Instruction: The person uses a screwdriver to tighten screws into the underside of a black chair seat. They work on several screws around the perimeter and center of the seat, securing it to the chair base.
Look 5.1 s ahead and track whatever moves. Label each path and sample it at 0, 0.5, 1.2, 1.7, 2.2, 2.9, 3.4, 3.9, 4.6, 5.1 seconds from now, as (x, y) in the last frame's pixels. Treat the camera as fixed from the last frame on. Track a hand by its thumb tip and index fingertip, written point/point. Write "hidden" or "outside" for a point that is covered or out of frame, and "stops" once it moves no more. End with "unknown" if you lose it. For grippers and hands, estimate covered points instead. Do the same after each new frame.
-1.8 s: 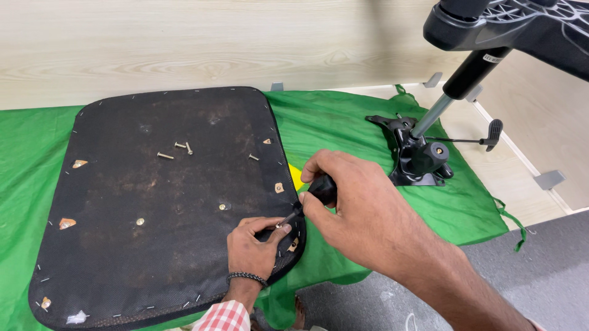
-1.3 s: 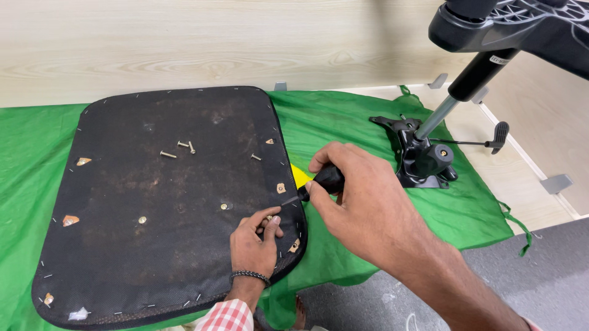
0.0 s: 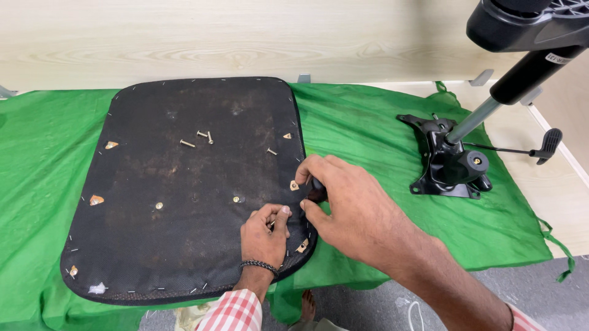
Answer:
black-handled screwdriver: (316, 191) (300, 185) (282, 169) (262, 170) (273, 174) (293, 163) (287, 166) (289, 167) (291, 165) (294, 167)
silver screw: (271, 224) (272, 224) (228, 197) (227, 190) (250, 190) hidden hidden hidden hidden hidden
left hand: (287, 209)/(288, 215) (287, 213)/(287, 218) (228, 195)/(232, 194) (232, 193)/(232, 189) (252, 193)/(254, 186) (280, 191)/(286, 162) (238, 163)/(232, 139) (235, 166)/(228, 156) (257, 183)/(271, 178) (269, 171)/(274, 169)
right hand: (307, 208)/(304, 180) (293, 200)/(291, 172) (264, 179)/(277, 160) (245, 178)/(259, 162) (252, 177)/(267, 165) (275, 164)/(290, 156) (269, 169)/(285, 158) (269, 170)/(285, 157) (271, 170)/(287, 157) (275, 172)/(289, 159)

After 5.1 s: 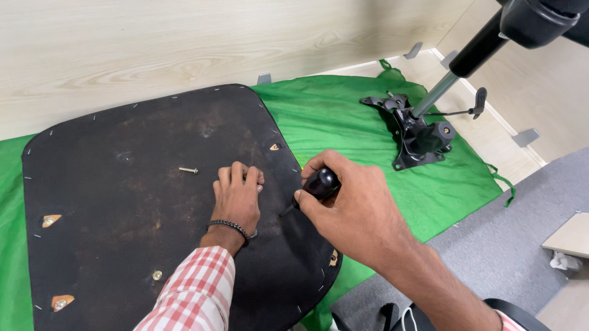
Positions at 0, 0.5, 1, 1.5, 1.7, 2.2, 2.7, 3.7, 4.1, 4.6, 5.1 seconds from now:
black-handled screwdriver: (319, 185) (317, 187) (316, 193) (286, 224) (279, 232) (292, 235) (308, 217) (296, 226) (293, 214) (281, 213) (278, 216)
left hand: (257, 184)/(261, 180) (237, 188)/(222, 180) (251, 213)/(229, 183) (253, 250)/(255, 225) (256, 252)/(254, 223) (256, 250)/(247, 215) (265, 249)/(251, 217) (265, 228)/(259, 227) stops
right hand: (300, 197)/(309, 177) (298, 200)/(305, 180) (298, 207)/(310, 181) (267, 242)/(278, 213) (258, 250)/(269, 218) (278, 252)/(292, 229) (285, 226)/(302, 213) (288, 245)/(290, 220) (268, 222)/(294, 215) (269, 232)/(278, 214) (282, 222)/(291, 222)

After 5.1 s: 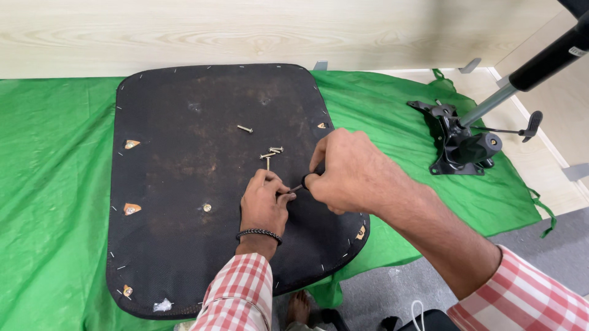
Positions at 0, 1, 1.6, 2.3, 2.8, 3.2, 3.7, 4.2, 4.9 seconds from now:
black-handled screwdriver: (314, 176) (309, 171) (310, 153) (315, 161) (306, 163) (311, 155) (314, 160) (308, 158) (309, 151)
right hand: (316, 180)/(324, 184) (321, 179)/(315, 172) (298, 167)/(320, 160) (307, 175)/(313, 152) (286, 175)/(298, 147) (300, 173)/(313, 162) (290, 162)/(315, 142) (306, 177)/(297, 153) (297, 163)/(297, 134)

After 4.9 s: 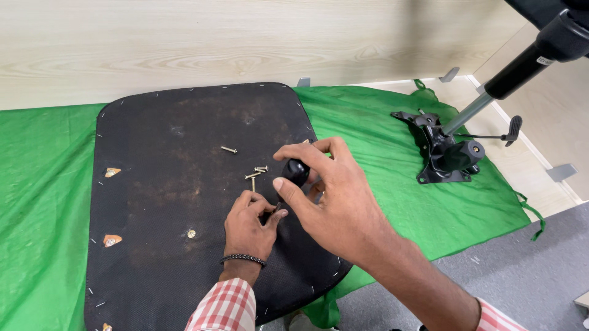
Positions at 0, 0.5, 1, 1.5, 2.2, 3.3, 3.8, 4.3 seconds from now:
black-handled screwdriver: (294, 174) (289, 176) (290, 179) (293, 182) (287, 185) (290, 179) (292, 181) (296, 183)

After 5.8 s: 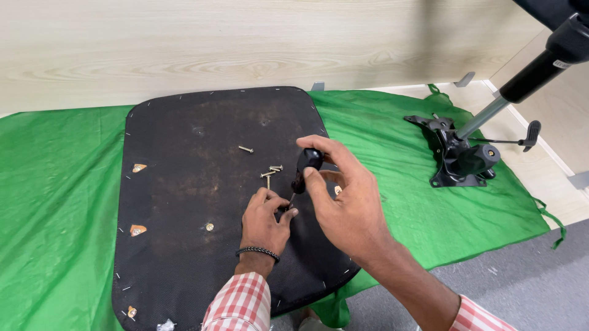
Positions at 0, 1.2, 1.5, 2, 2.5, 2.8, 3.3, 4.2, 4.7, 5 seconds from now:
right hand: (308, 171)/(302, 142) (293, 176)/(295, 140) (300, 174)/(300, 141) (300, 175)/(291, 143) (298, 176)/(294, 143) (289, 177)/(293, 152) (299, 176)/(293, 146) (295, 165)/(310, 153) (299, 172)/(318, 171) (295, 182)/(308, 157)

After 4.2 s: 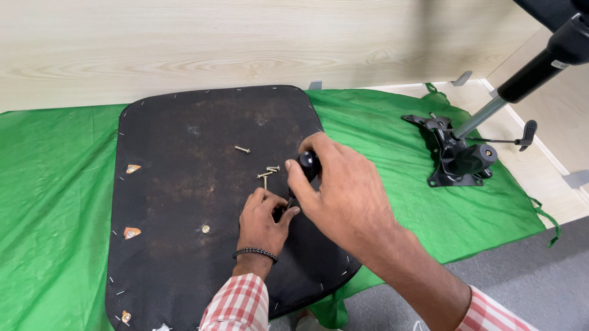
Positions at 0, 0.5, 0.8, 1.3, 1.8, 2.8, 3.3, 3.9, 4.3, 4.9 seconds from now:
black-handled screwdriver: (306, 168) (305, 171) (301, 173) (300, 174) (308, 176) (311, 175) (318, 174) (322, 181) (320, 178) (325, 176)
left hand: (298, 211)/(287, 209) (296, 212)/(286, 208) (293, 213)/(287, 207) (295, 218)/(287, 207) (293, 217)/(288, 207) (296, 222)/(284, 200) (296, 227)/(285, 204) stops
right hand: (291, 165)/(307, 152) (296, 172)/(315, 170) (291, 182)/(304, 157) (292, 187)/(302, 152) (300, 191)/(316, 160) (299, 172)/(316, 165) (308, 183)/(329, 159) (304, 186)/(330, 155) (316, 193)/(326, 154) (307, 177)/(335, 164)

